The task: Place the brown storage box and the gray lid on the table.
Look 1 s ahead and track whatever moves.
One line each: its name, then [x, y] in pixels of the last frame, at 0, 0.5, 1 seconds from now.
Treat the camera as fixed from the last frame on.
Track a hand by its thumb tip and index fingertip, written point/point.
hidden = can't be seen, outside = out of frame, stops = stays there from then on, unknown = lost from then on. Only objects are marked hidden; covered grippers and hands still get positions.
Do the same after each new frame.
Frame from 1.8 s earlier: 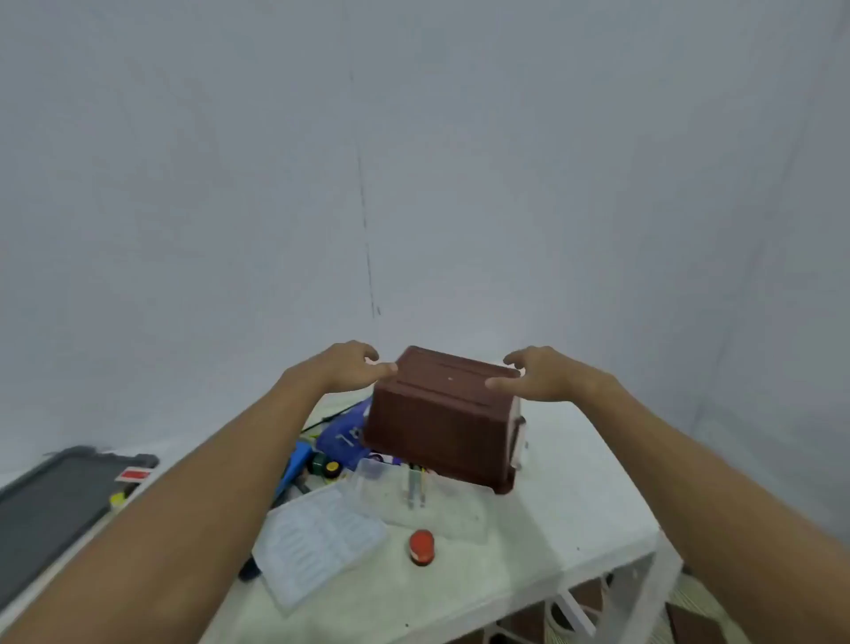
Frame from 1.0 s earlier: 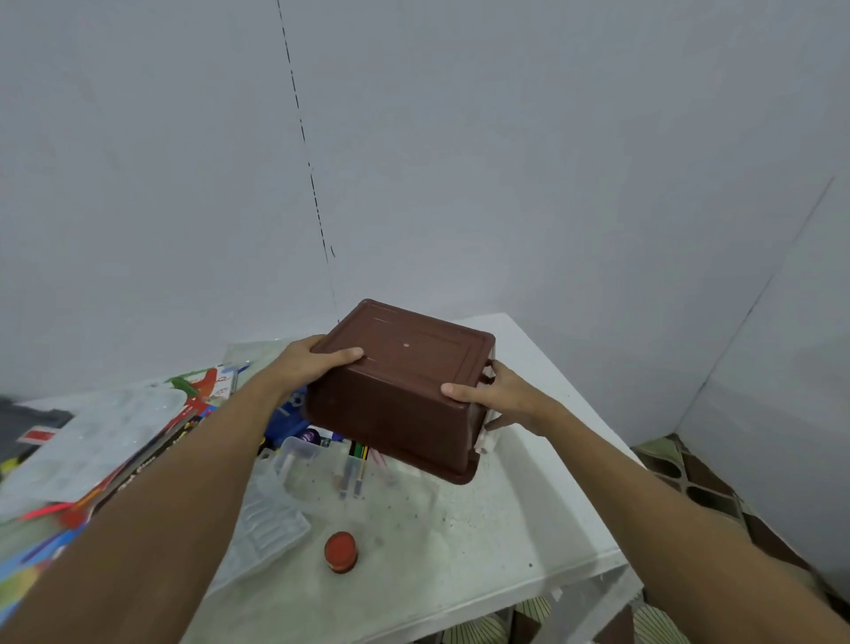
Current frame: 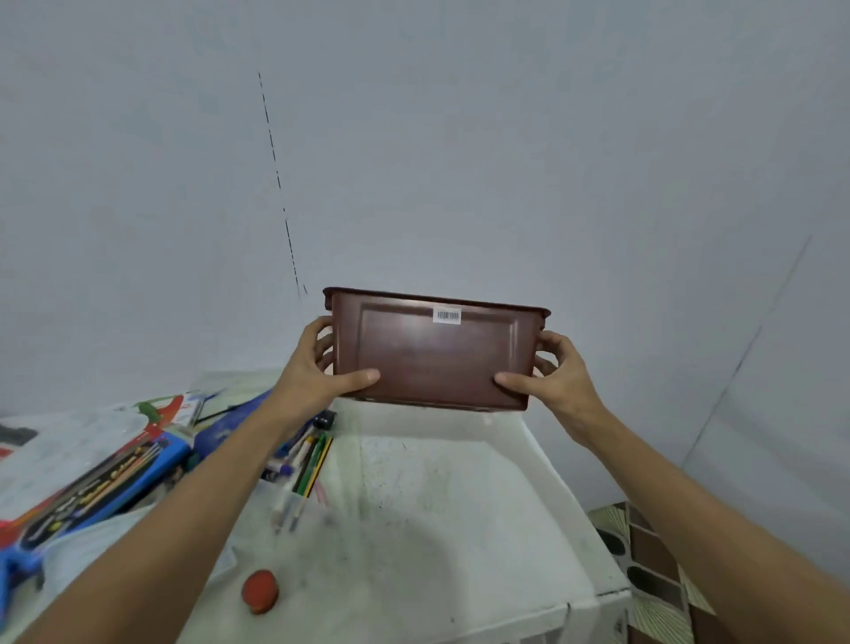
brown storage box: [436, 351] [464, 427] [471, 419]
left hand: [374, 378]/[346, 321] [406, 465]/[328, 404] [423, 457]/[377, 401]
right hand: [499, 380]/[527, 338] [526, 458]/[552, 398] [542, 439]/[540, 395]

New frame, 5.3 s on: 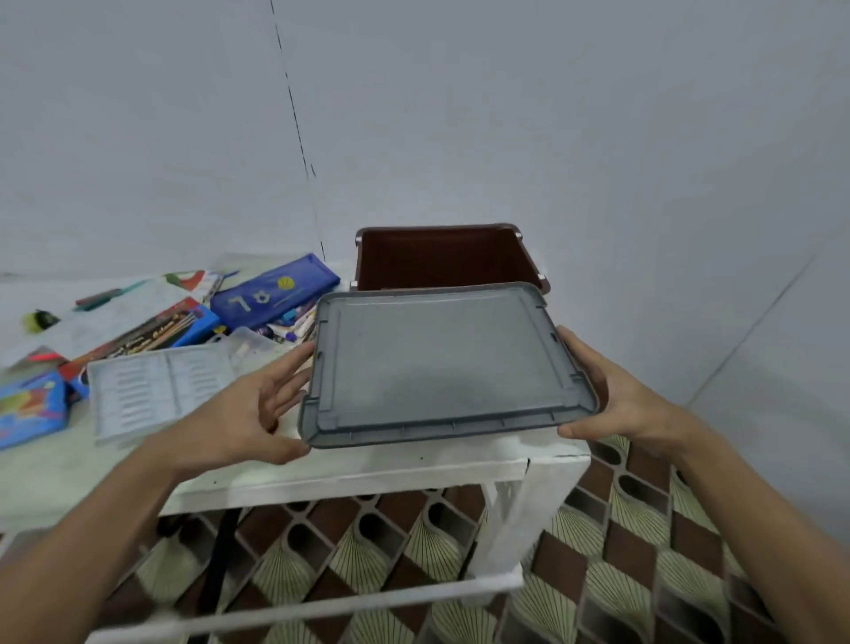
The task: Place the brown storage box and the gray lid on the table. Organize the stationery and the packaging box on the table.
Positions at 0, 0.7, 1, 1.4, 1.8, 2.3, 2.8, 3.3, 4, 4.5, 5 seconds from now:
gray lid: [445, 364] [459, 400] [457, 400] [449, 380] [445, 381] [499, 369] stops
light blue neon pencil box: [29, 409] [29, 409] [29, 409] [29, 409] [29, 409] [29, 409] [29, 409] outside outside outside outside
white paint palette: [113, 316] [113, 316] [113, 316] [113, 316] [113, 316] [113, 316] [113, 316] [128, 320] [31, 277] outside outside
left hand: [307, 463]/[322, 351] [380, 478]/[361, 384] [387, 476]/[366, 389] [386, 452]/[364, 376] [367, 413]/[344, 366] [138, 389]/[124, 359] outside outside outside outside outside
right hand: [562, 440]/[550, 338] [570, 477]/[554, 385] [561, 475]/[554, 382] [545, 439]/[551, 372] [491, 418]/[507, 352] [234, 399]/[244, 348] [98, 330]/[118, 302] [157, 315]/[183, 291] [48, 247]/[69, 227] outside/[1, 281] outside/[7, 314]

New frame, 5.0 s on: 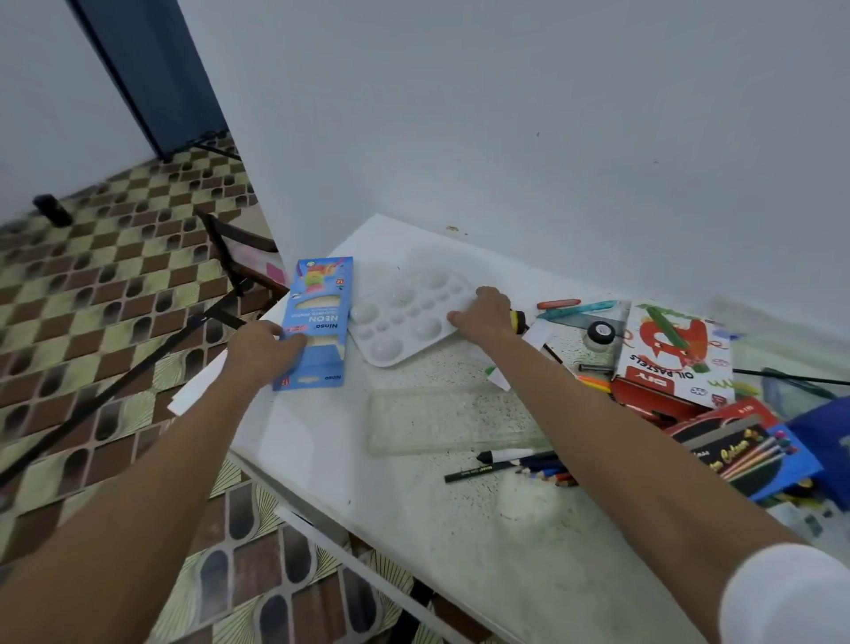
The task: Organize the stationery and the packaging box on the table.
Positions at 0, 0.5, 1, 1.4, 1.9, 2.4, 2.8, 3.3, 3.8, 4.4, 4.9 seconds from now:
light blue neon pencil box: [316, 321] [330, 277] stops
white paint palette: [409, 315] [382, 302] stops
red, black and blue watercolour pencil box: [741, 451] [741, 451] [741, 451] [723, 470] [690, 436] [425, 321] [286, 324] [313, 333] [302, 329] stops
blue pencil case: [826, 445] [826, 445] [826, 445] outside outside [633, 269] [421, 280] [402, 308] stops
red and white oil pastel box: [675, 359] [675, 359] [675, 359] [675, 359] [675, 359] [675, 359] [675, 359] [675, 359] [675, 359] [675, 367] [691, 366]
clear plastic cover: hidden [806, 342] [806, 342] [806, 342] [806, 342] [806, 342] [806, 342] [806, 342] [806, 342] [806, 342] [815, 369]
left hand: [303, 331]/[286, 343] [442, 321]/[424, 298] [700, 435]/[667, 395] [746, 488]/[681, 440] [702, 443]/[674, 401] [413, 326]/[415, 315] [268, 341]/[258, 332] [300, 338]/[276, 336] [529, 304]/[512, 286] [683, 358]/[635, 326] [694, 369]/[644, 352]
right hand: [456, 313]/[479, 297] [516, 320]/[543, 288] outside outside outside [666, 313]/[692, 258] [437, 308]/[450, 261] [422, 321]/[432, 291] [618, 312]/[629, 285] outside outside

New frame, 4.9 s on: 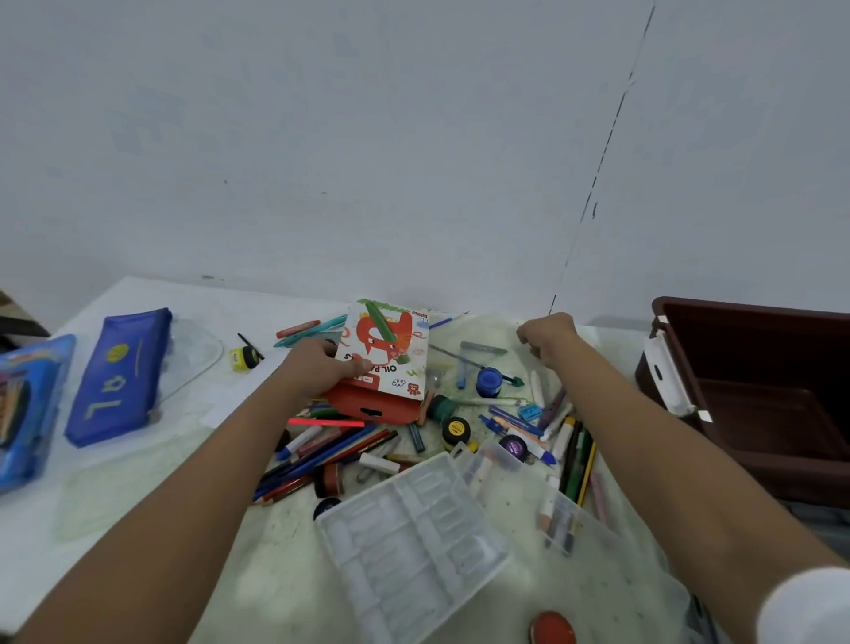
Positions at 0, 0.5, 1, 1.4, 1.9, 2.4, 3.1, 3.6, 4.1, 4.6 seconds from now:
red and white oil pastel box: [381, 359] [383, 364] [358, 319] [110, 357] outside outside outside stops
clear plastic cover: [485, 335] [469, 356] [410, 301] [222, 317] [90, 387] [69, 402] [65, 421] [65, 421] [65, 421] hidden
white ridged plastic tray: [412, 547] [412, 547] [412, 547] [412, 547] [412, 547] [412, 547] [412, 547] [405, 554] [264, 457] [88, 402]
transparent plastic box: [558, 524] [558, 524] [558, 524] [558, 524] [558, 524] [558, 524] [558, 524] [519, 503] [400, 465] [291, 492]
left hand: [374, 362]/[350, 356] [372, 364]/[363, 350] [339, 331]/[337, 323] [96, 363]/[80, 353] outside outside [361, 473]/[351, 459] [387, 515]/[380, 491] [228, 432]/[231, 414] [37, 404]/[28, 397]
right hand: [526, 343]/[537, 331] [465, 336]/[500, 343] [418, 293]/[428, 299] [248, 331]/[273, 297] [108, 384]/[132, 341] [99, 391]/[144, 361] [420, 498]/[451, 452] [518, 590]/[552, 487] [386, 513]/[420, 459] [279, 519]/[316, 451]

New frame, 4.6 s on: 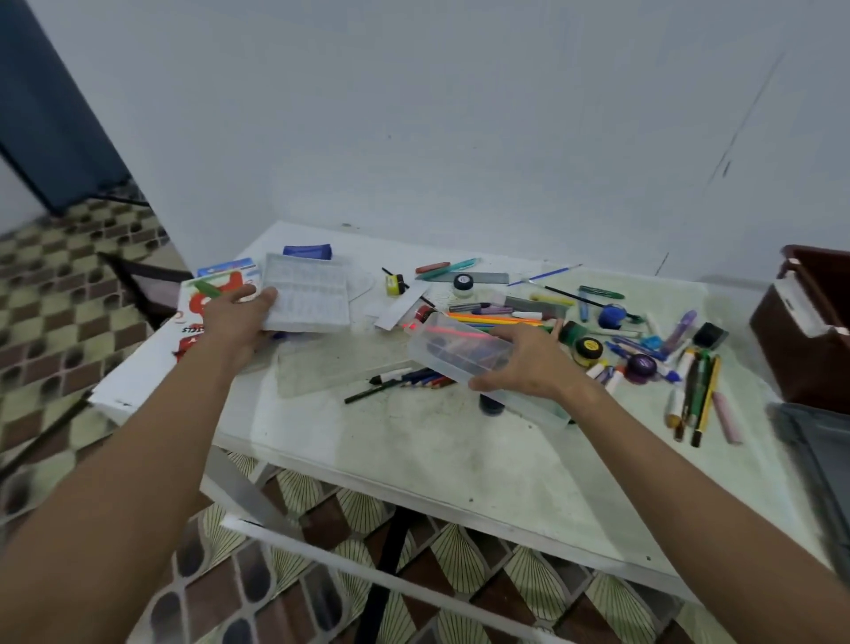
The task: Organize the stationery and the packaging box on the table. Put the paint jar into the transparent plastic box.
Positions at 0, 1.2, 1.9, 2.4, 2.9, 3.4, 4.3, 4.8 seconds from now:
transparent plastic box: [478, 364] [506, 423] [508, 461] stops
dark blue paint jar: [491, 402] [491, 402] [491, 402] [495, 397] [486, 377] [442, 405] [445, 413] [445, 414]
green paint jar: [575, 410] [575, 410] [575, 410] [573, 409] [564, 394] [480, 408] [474, 420] [473, 421]
left hand: [277, 288]/[261, 287] [455, 446]/[459, 369] [456, 475]/[456, 398] [506, 397]/[477, 384] [499, 386]/[478, 387] [447, 421]/[448, 397] stops
right hand: [468, 383]/[484, 344] [555, 466]/[569, 386] [567, 513]/[587, 434] [568, 413]/[592, 389] [549, 400]/[565, 385] [466, 426]/[472, 391] [463, 434]/[473, 393] [464, 429]/[466, 395]

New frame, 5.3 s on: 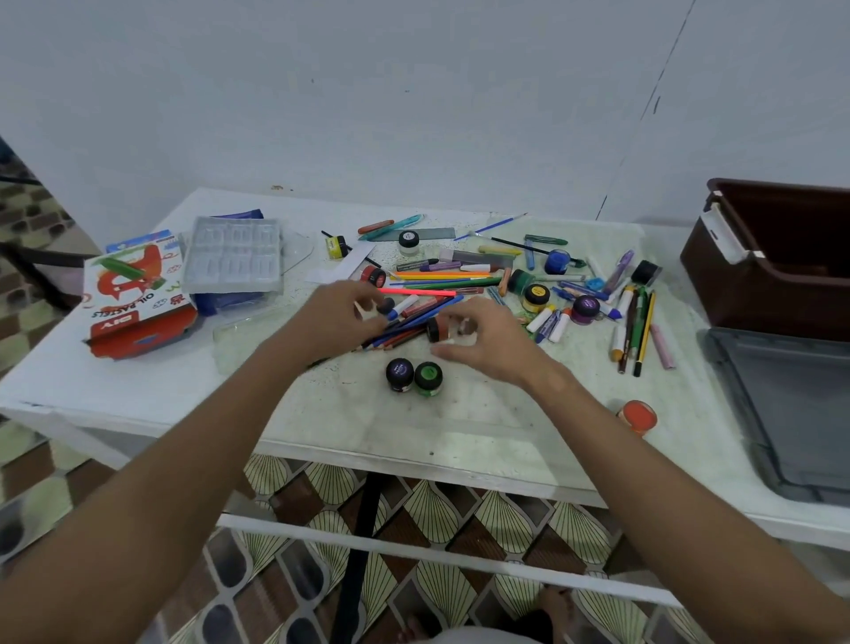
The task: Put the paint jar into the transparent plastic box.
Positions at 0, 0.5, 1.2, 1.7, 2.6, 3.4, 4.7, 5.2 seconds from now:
red paint jar: [373, 276] [374, 273] [372, 280] [375, 286] [388, 387] [393, 397] stops
brown paint jar: [437, 328] [438, 326] [434, 322] [435, 340] [427, 393] [422, 400] stops
yellow paint jar: [336, 246] [336, 246] [336, 246] [336, 246] [336, 246] [336, 246] [336, 235] [412, 299]
white paint jar: [408, 242] [408, 242] [408, 242] [408, 242] [408, 242] [408, 242] [409, 230] [457, 305]
left hand: [390, 321]/[387, 307] [366, 279]/[387, 259] [362, 284]/[384, 270] [377, 297]/[386, 268] [400, 409]/[395, 375] [401, 400]/[397, 386] [344, 245]/[338, 246] [420, 318]/[422, 291]
right hand: [430, 348]/[436, 311] [432, 345]/[421, 303] [429, 336]/[421, 314] [430, 356]/[434, 330] [422, 411]/[425, 383] [422, 400]/[425, 383] [404, 245]/[405, 231] [446, 321]/[443, 301]

